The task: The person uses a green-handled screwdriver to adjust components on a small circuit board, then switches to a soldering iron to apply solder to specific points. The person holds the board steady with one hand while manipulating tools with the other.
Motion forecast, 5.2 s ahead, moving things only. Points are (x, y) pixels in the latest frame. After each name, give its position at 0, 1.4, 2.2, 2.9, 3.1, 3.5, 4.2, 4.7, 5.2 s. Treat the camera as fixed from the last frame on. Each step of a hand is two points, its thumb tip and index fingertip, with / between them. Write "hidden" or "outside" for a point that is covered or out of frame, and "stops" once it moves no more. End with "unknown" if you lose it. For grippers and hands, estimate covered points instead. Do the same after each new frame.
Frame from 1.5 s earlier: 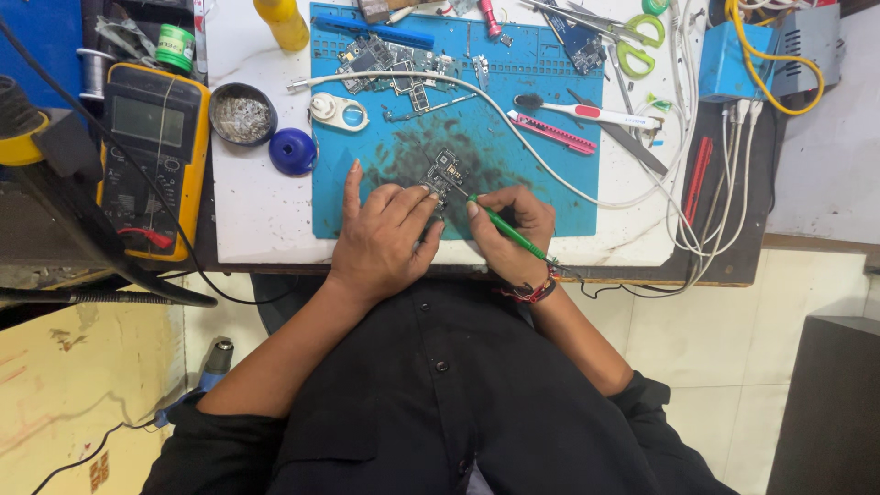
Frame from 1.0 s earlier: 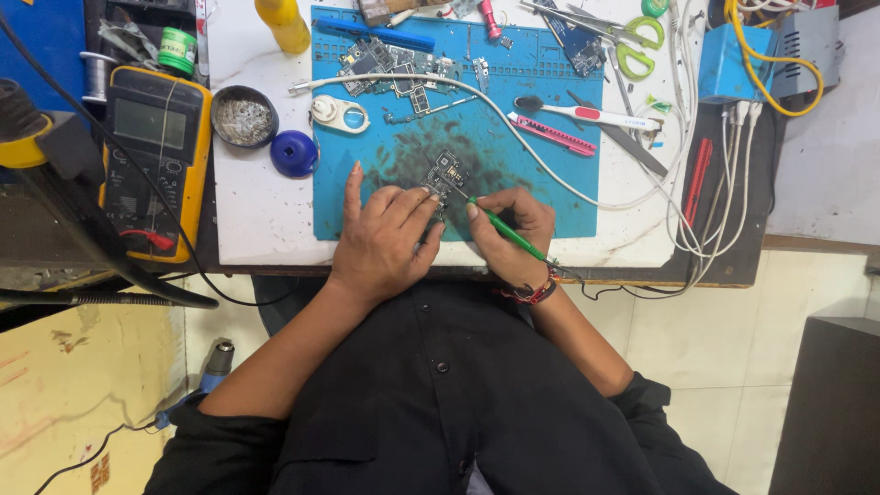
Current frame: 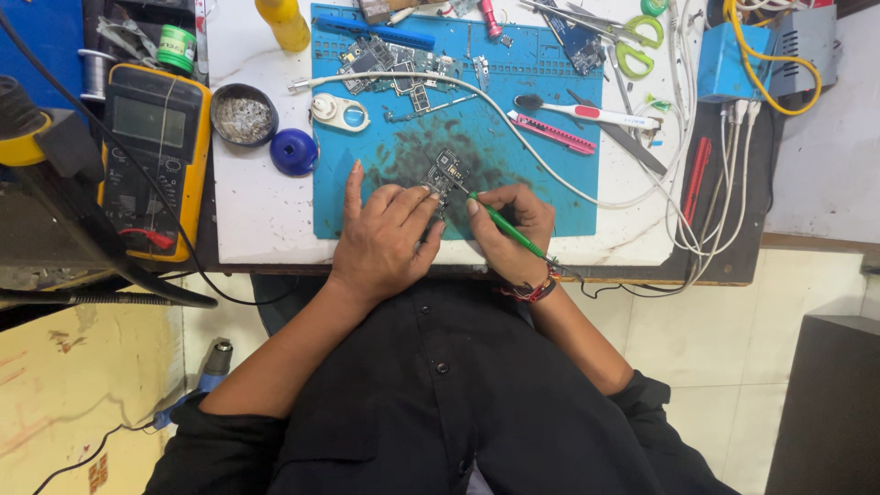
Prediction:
green-handled soldering iron: (503, 224) (501, 228) (503, 228) (503, 226) (502, 226) (503, 226) (514, 224) (530, 218) (533, 234)
left hand: (442, 225)/(437, 194) (440, 225)/(437, 197) (440, 225)/(435, 196) (440, 225)/(435, 196) (440, 224)/(435, 195) (441, 225)/(436, 197) (443, 218)/(429, 191) (428, 200)/(438, 164) (416, 189)/(418, 152)
right hand: (472, 199)/(479, 195) (467, 205)/(477, 204) (467, 201)/(478, 201) (470, 201)/(479, 199) (468, 201)/(477, 200) (469, 201)/(478, 199) (482, 190)/(489, 186) (500, 176)/(506, 174) (504, 203)/(509, 201)

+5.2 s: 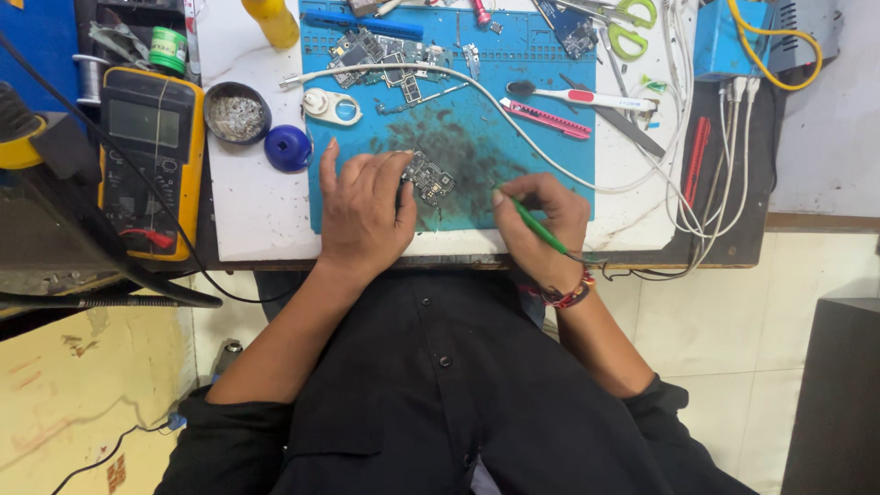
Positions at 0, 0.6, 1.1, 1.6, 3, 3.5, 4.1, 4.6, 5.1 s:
green-handled soldering iron: (532, 223) (504, 229) (500, 230) (498, 226) stops
left hand: (413, 182)/(413, 145) (434, 197)/(411, 146) stops
right hand: (502, 193)/(507, 190) (474, 204)/(484, 200) (469, 206)/(477, 202) (470, 205)/(478, 199) (465, 202)/(474, 197) (464, 201)/(473, 194) stops

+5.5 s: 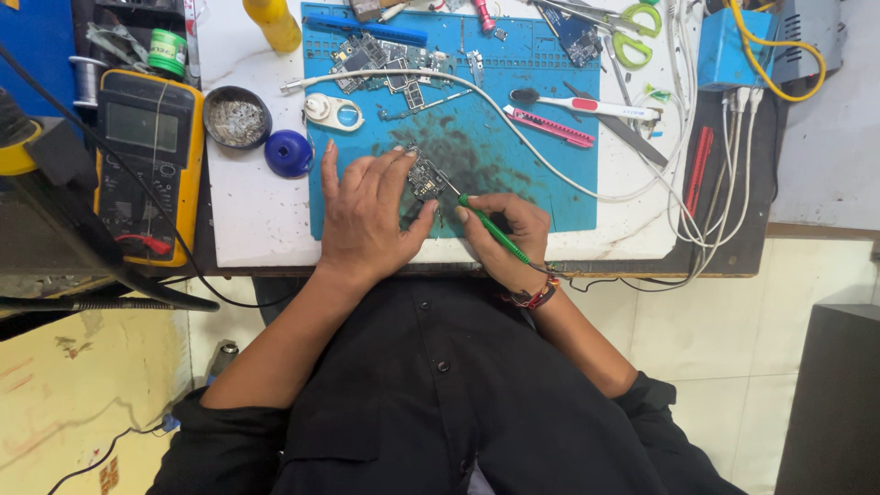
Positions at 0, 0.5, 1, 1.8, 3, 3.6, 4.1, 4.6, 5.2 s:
green-handled soldering iron: (494, 230) (492, 229) (491, 228) (497, 227) (492, 229) (505, 227) (530, 237) (501, 227) (491, 227)
right hand: (460, 206)/(468, 196) (459, 206)/(468, 194) (459, 206)/(469, 195) (467, 201)/(476, 190) (461, 207)/(469, 197) (475, 196)/(483, 184) (502, 212)/(505, 205) (472, 202)/(482, 192) (459, 203)/(468, 197)

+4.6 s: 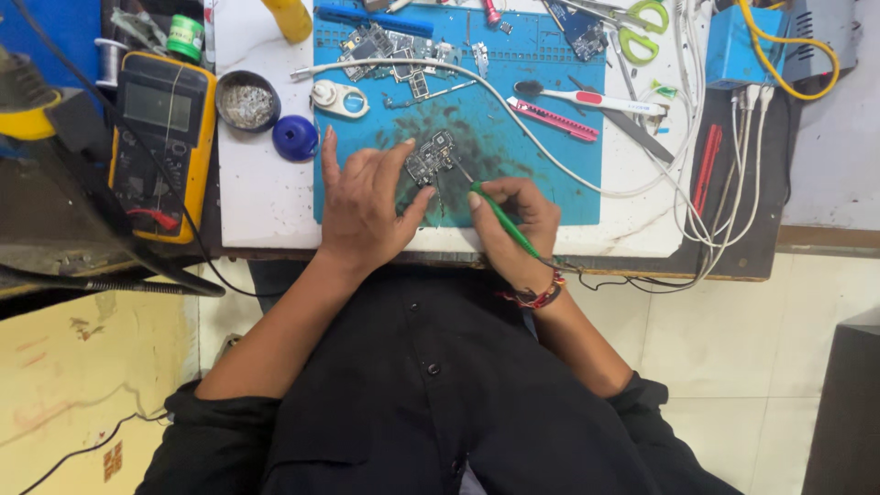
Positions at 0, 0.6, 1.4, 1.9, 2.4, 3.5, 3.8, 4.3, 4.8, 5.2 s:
left hand: (436, 185)/(417, 131) (441, 193)/(419, 146) (441, 194)/(419, 161) stops

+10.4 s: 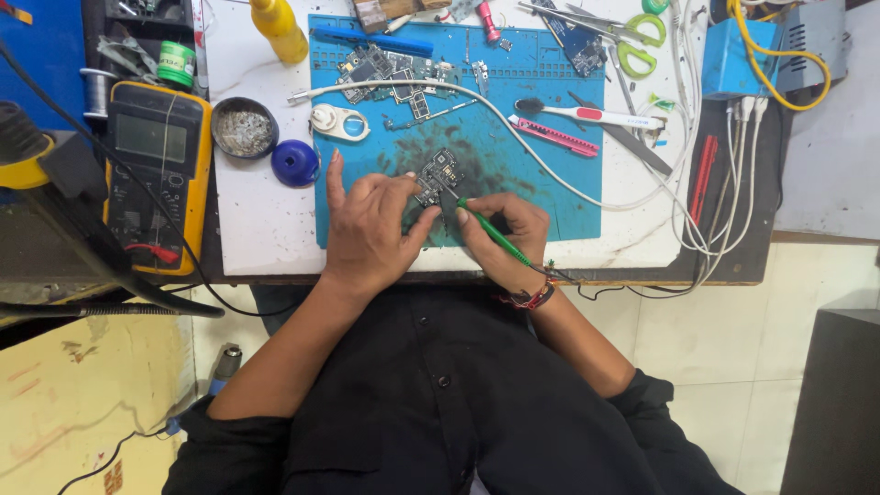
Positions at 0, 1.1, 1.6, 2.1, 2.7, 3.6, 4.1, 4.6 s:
green-handled soldering iron: (494, 232) (493, 234) (494, 232) (518, 231) (501, 242) stops
left hand: (439, 208)/(417, 176) (438, 210)/(417, 181) (439, 209)/(418, 178) (434, 216)/(424, 172) (433, 210)/(412, 155) (426, 217)/(421, 182) (425, 217)/(416, 176) (427, 216)/(417, 174)
right hand: (462, 209)/(470, 202) (462, 210)/(471, 204) (462, 210)/(470, 203) (489, 198)/(499, 190) (474, 216)/(481, 210) (472, 224)/(480, 222) stops

